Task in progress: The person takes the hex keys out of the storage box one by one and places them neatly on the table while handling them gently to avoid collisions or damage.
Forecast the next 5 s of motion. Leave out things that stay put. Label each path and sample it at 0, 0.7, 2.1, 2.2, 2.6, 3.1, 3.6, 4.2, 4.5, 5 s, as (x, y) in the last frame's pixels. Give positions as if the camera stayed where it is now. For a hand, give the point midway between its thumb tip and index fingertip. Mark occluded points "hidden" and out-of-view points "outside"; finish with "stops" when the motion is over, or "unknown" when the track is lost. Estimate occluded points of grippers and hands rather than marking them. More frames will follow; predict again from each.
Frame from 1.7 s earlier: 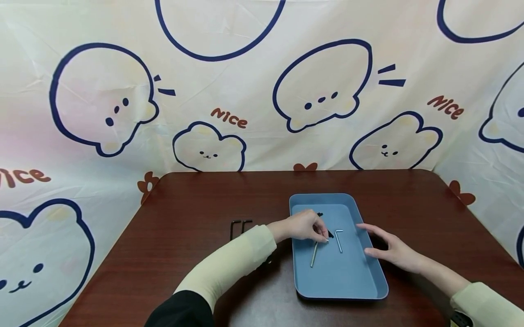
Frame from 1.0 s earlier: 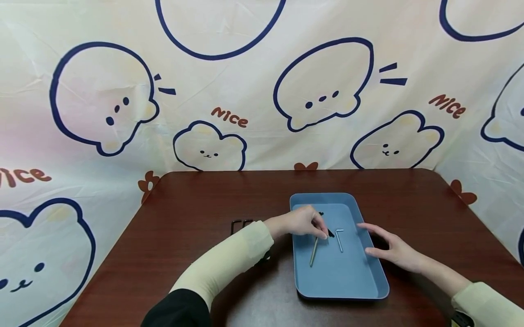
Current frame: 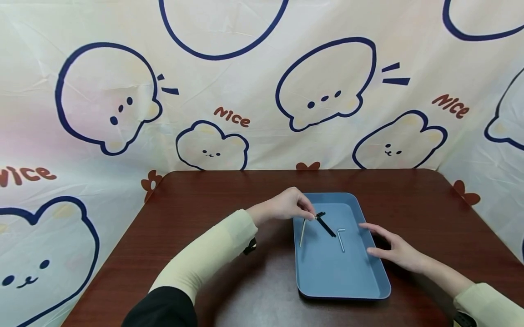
gold hex key: (303, 231) (281, 226) (262, 226) (261, 227) (260, 230) (259, 231) (259, 231) (259, 231) (259, 230) (262, 226)
left hand: (310, 218) (287, 212) (264, 213) (263, 214) (262, 217) (260, 221) (259, 221) (259, 221) (261, 220) (265, 211)

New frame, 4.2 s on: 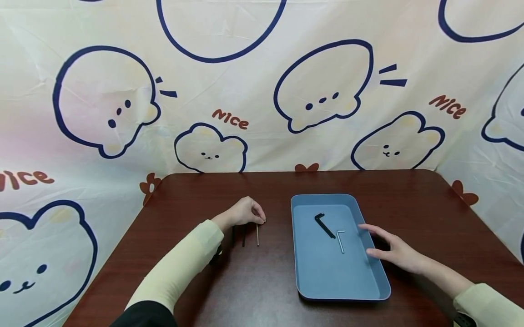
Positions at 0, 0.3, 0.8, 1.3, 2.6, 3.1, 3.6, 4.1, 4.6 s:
left hand: (258, 223) (260, 221) (264, 213) (277, 213) (305, 207) (317, 212) (317, 212) (317, 216) (315, 221)

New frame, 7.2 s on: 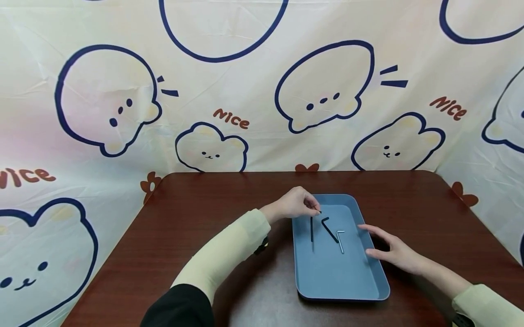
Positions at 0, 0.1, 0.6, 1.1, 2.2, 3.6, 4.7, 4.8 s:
black hex key: (312, 227) (311, 227) (304, 228) (290, 226) (268, 226) (231, 267) stops
left hand: (315, 214) (314, 214) (308, 214) (293, 212) (268, 212) (232, 251) stops

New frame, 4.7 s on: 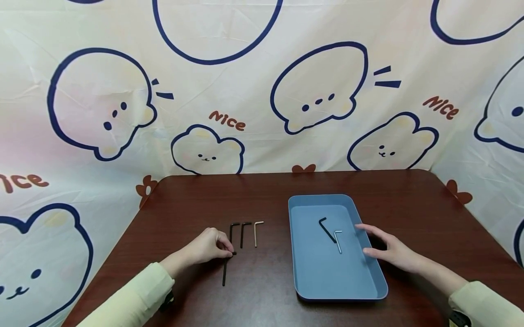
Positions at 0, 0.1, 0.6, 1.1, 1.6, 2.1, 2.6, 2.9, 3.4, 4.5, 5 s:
left hand: (227, 255) (227, 255) (230, 247) (245, 233) (262, 215) (279, 209) (292, 206) (299, 207) (309, 210) (321, 216) (324, 219)

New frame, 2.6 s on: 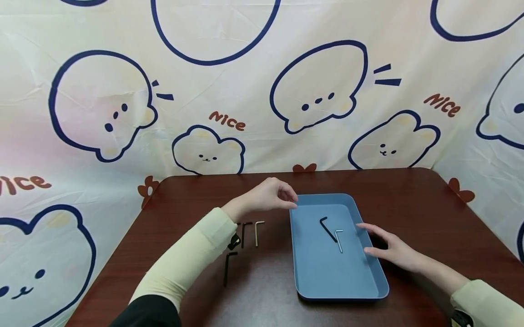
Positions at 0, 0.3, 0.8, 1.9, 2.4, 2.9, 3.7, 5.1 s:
black hex key: (327, 230) (327, 230) (327, 230) (327, 230) (327, 230) (328, 231) (317, 233) (325, 230)
left hand: (292, 206) (299, 206) (309, 209) (321, 215) (325, 219) (320, 221) (319, 223) (324, 217)

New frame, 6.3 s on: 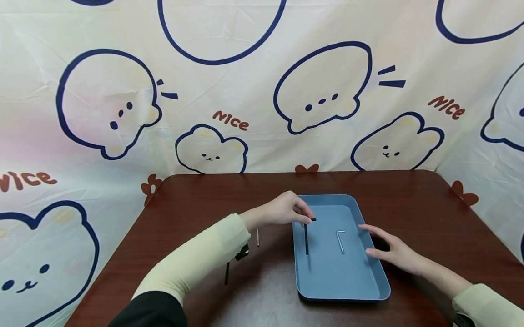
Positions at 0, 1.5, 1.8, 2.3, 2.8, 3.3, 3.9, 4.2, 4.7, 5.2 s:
black hex key: (306, 237) (252, 253) (246, 260) (243, 264) (241, 266) stops
left hand: (307, 222) (252, 237) (244, 245) (242, 249) (243, 250) (243, 252) (241, 252) (244, 249) (252, 242) (264, 234)

